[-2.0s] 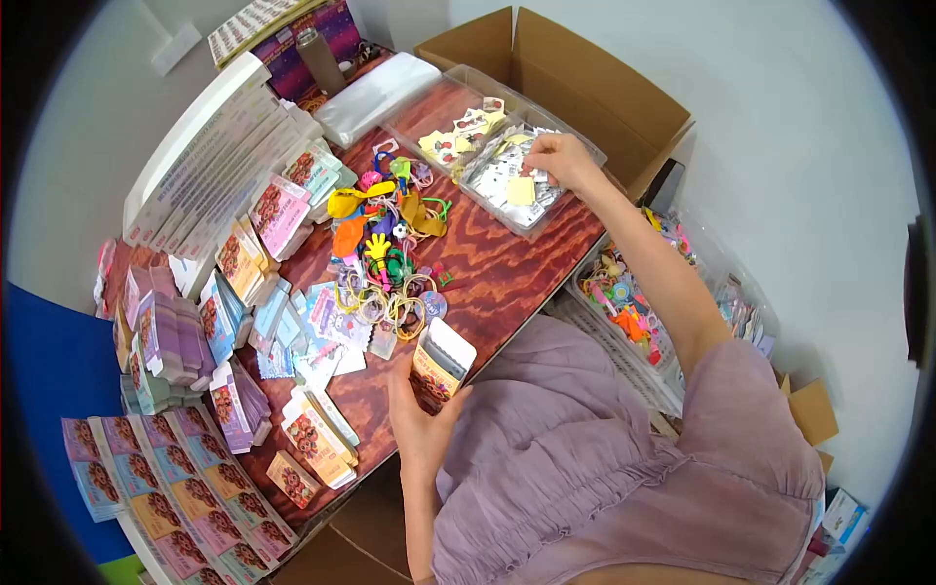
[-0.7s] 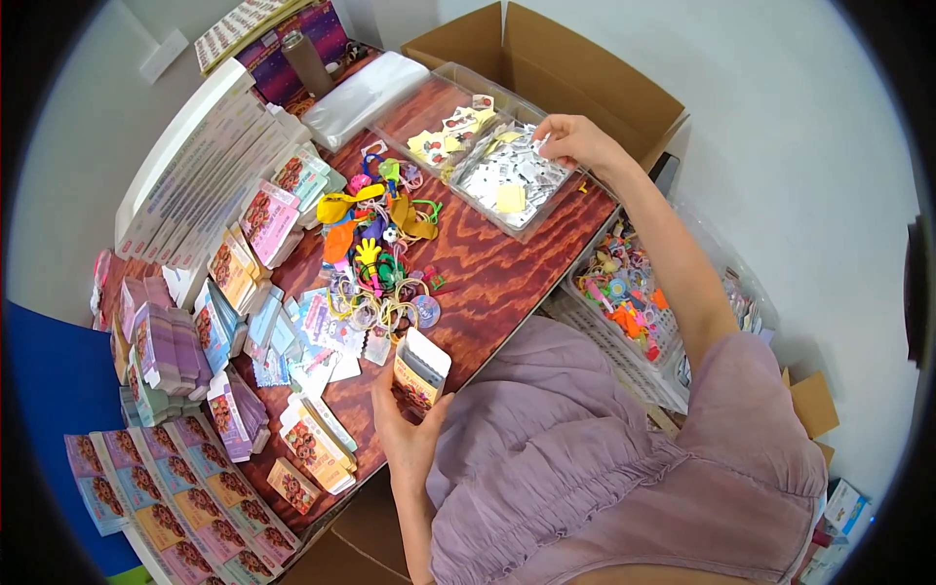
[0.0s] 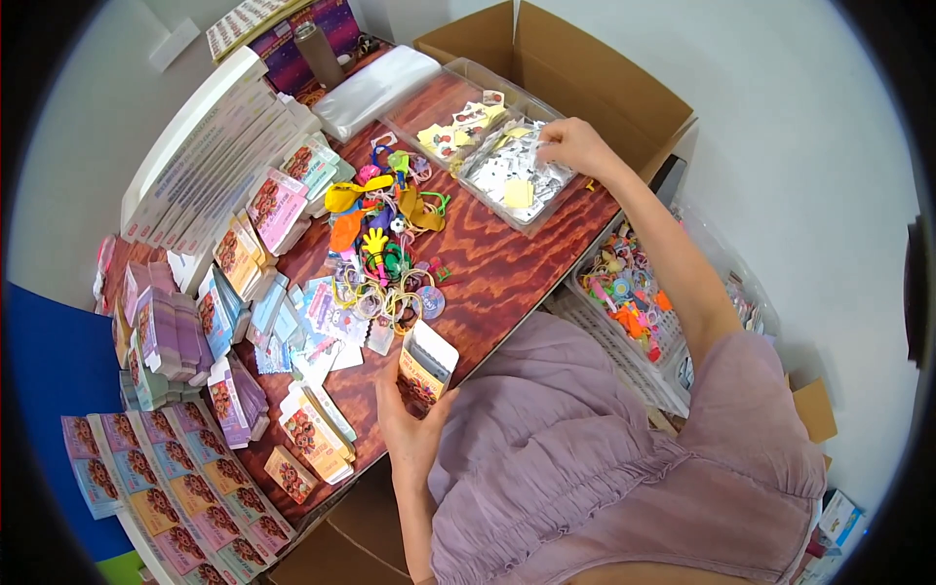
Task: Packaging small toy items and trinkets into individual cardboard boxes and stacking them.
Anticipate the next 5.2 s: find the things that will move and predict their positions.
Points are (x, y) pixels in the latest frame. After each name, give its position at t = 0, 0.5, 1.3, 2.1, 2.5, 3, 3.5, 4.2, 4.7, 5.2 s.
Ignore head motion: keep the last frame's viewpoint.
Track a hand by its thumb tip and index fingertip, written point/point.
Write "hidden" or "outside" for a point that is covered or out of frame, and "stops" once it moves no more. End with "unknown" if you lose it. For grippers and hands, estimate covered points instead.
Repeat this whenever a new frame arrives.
orange printed cardboard box: (424, 367) (413, 370) (397, 383) (383, 381) (388, 377) (370, 386) (408, 384) (427, 397) (432, 406) (392, 429)
small white and yellow sticker: (540, 149) (545, 133) (398, 354) (388, 358) (383, 360) hidden hidden hidden hidden hidden
left hand: (448, 393)/(401, 354) (439, 388)/(389, 358) (426, 382)/(370, 367) (424, 377)/(365, 370) (430, 380)/(373, 367) (428, 375)/(368, 367) (421, 394)/(369, 358) (426, 404)/(383, 372) (428, 410)/(384, 375) (382, 430)/(361, 405)
right hand: (540, 158)/(544, 152) (543, 137)/(551, 144) (414, 353)/(409, 342) (379, 353)/(337, 344) (392, 359)/(330, 351) (386, 368)/(336, 347) (420, 340)/(413, 338) (418, 363)/(418, 359) (435, 374)/(430, 369) (406, 391)/(397, 385)

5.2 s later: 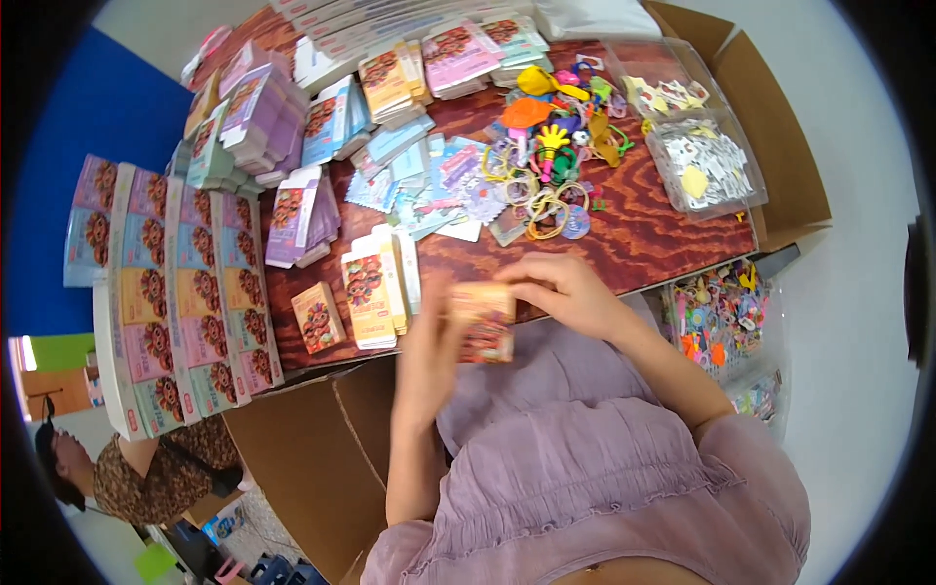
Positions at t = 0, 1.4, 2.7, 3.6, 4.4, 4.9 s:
orange printed cardboard box: (481, 323) (309, 321) stops
orange printed cardboard box: (367, 295) (490, 317) (515, 332) (433, 295) (457, 284) (479, 299)
purple sachet packet: (471, 178) (471, 178) (471, 178) (471, 178) (491, 210) (482, 246)
left hand: (458, 319)/(449, 283) (503, 336)/(511, 288) (506, 327)/(474, 277) (475, 315)/(423, 265) (483, 304)/(433, 243) (496, 314)/(461, 258)
right hand: (514, 292)/(504, 282) (507, 280)/(490, 267) (514, 282)/(516, 282) (474, 214)/(465, 197) (504, 180)/(510, 179) (502, 282)/(506, 278)

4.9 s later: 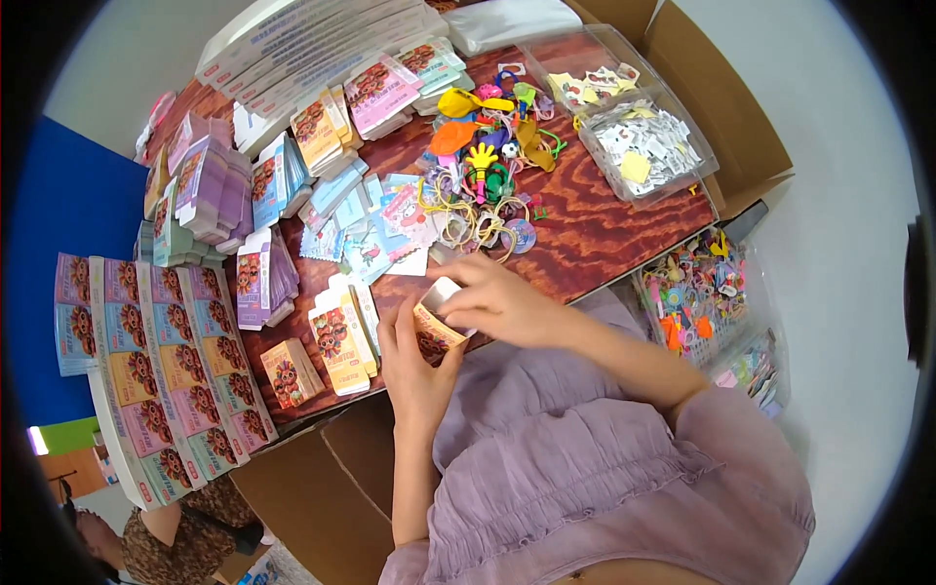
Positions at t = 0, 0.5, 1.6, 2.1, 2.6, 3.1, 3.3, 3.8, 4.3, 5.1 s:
orange printed cardboard box: (437, 331) (422, 329) (481, 306) (471, 315) (547, 322) (508, 275) (495, 290) (485, 306) stops
purple sachet packet: (421, 285) (425, 315) (490, 292) (480, 304) (566, 321) (522, 288) (507, 278) hidden hidden hidden
tan elastic hair tie: (494, 241) (513, 237) (522, 250) (536, 233) (562, 232) (573, 217) (577, 214) (501, 282) (517, 287) hidden
small magenta trinket: hidden hidden (503, 266) (508, 251) (532, 254) (571, 185) (584, 162) stops
left hand: (457, 342)/(410, 296) (449, 345)/(395, 304) (490, 329)/(450, 277) (487, 336)/(444, 288) (555, 369)/(545, 273) (528, 316)/(509, 252) (511, 321)/(482, 267) (504, 323)/(463, 278) (497, 322)/(454, 280) (502, 315)/(460, 271)
right hand: (454, 312)/(458, 307) (531, 225)/(542, 224) (512, 278)/(506, 260) (517, 258)/(505, 248) (543, 260)/(532, 228) (559, 242)/(555, 221) (557, 250)/(543, 234) (496, 289)/(494, 274) (521, 271)/(521, 259) (505, 290)/(483, 262)

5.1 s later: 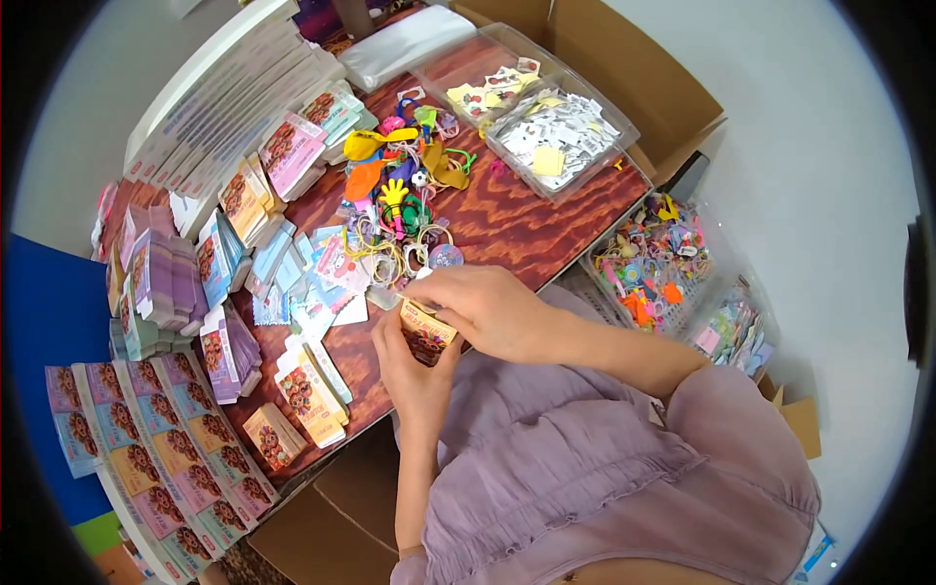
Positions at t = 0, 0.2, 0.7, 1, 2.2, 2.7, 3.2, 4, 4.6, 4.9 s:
orange printed cardboard box: (427, 332) (429, 328) (434, 321) (426, 324) hidden hidden hidden (469, 333) (457, 321) (453, 322)
tan elastic hair tie: hidden hidden hidden hidden hidden hidden hidden (468, 344) (457, 329) (453, 329)
yellow-backed square sticker: (547, 161) (547, 161) (547, 161) (550, 155) (596, 133) (572, 175) (579, 238) stops
yellow-backed square sticker: hidden hidden hidden hidden hidden hidden (613, 127) (582, 154) (585, 145) (590, 136)
right hand: (440, 316)/(411, 294) (450, 315)/(422, 292) (552, 156)/(564, 145) (554, 146)/(563, 149) (591, 122)/(588, 118) (571, 163)/(579, 158) (609, 123)/(607, 116) (582, 155)/(573, 145) (586, 151)/(579, 135) (585, 137)/(583, 131)

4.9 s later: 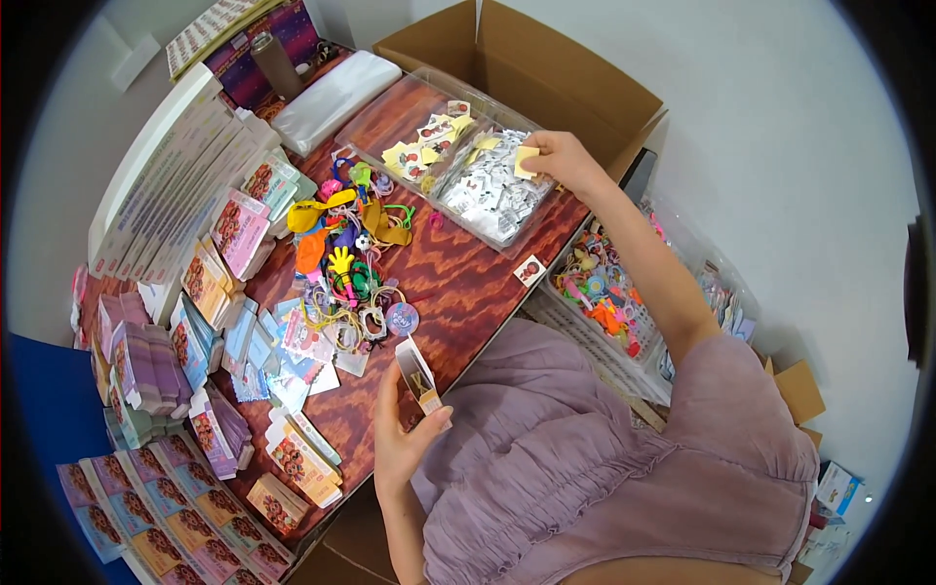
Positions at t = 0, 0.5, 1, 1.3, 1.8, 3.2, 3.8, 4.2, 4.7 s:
orange printed cardboard box: (418, 377) (418, 377) (414, 372) (413, 356) (394, 378) (380, 392) (419, 403) (414, 406) (419, 417)
yellow-backed square sticker: (526, 162) (528, 161) (528, 161) (438, 302) hidden (376, 394) hidden hidden hidden
left hand: (448, 410)/(405, 358) (448, 410)/(403, 359) (442, 401)/(393, 357) (433, 372)/(383, 340) (417, 377)/(360, 350) (420, 395)/(352, 387) (416, 421)/(380, 389) (409, 421)/(363, 393) (413, 433)/(362, 394)
right hand: (521, 165)/(519, 159) (525, 167)/(519, 160) (523, 167)/(525, 160) (442, 303)/(431, 280) (401, 363)/(385, 350) (407, 406)/(389, 393) (419, 379)/(399, 354) (411, 384)/(400, 377) (397, 384)/(398, 387)

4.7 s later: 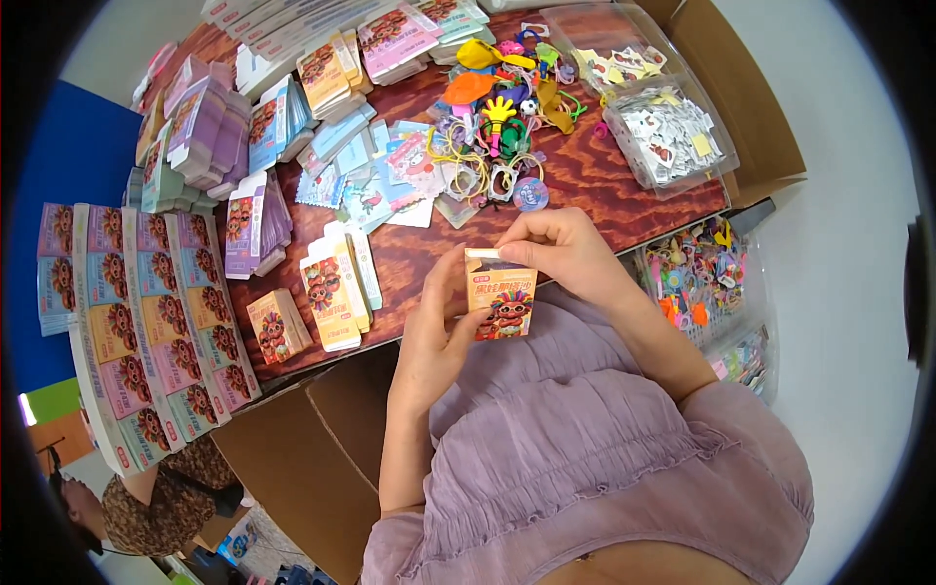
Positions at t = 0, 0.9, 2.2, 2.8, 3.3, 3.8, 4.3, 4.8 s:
orange printed cardboard box: (500, 298) (509, 312) (266, 324) (257, 332) stops
orange printed cardboard box: (329, 298) (329, 298) (329, 298) (342, 303) (470, 286) (471, 282) (478, 299) (479, 308)
left hand: (481, 312)/(454, 246) (491, 319)/(471, 257) (278, 320)/(237, 311) (383, 331)/(353, 283) (472, 292)/(486, 267) (449, 293)/(429, 254) (459, 300)/(427, 254) (457, 304)/(436, 253)
right hand: (502, 252)/(500, 255) (517, 273)/(518, 269) (363, 297)/(348, 261) (366, 292)/(352, 283) (477, 246)/(460, 249) (483, 240)/(479, 227) (474, 256)/(476, 253) (491, 279)/(481, 266)

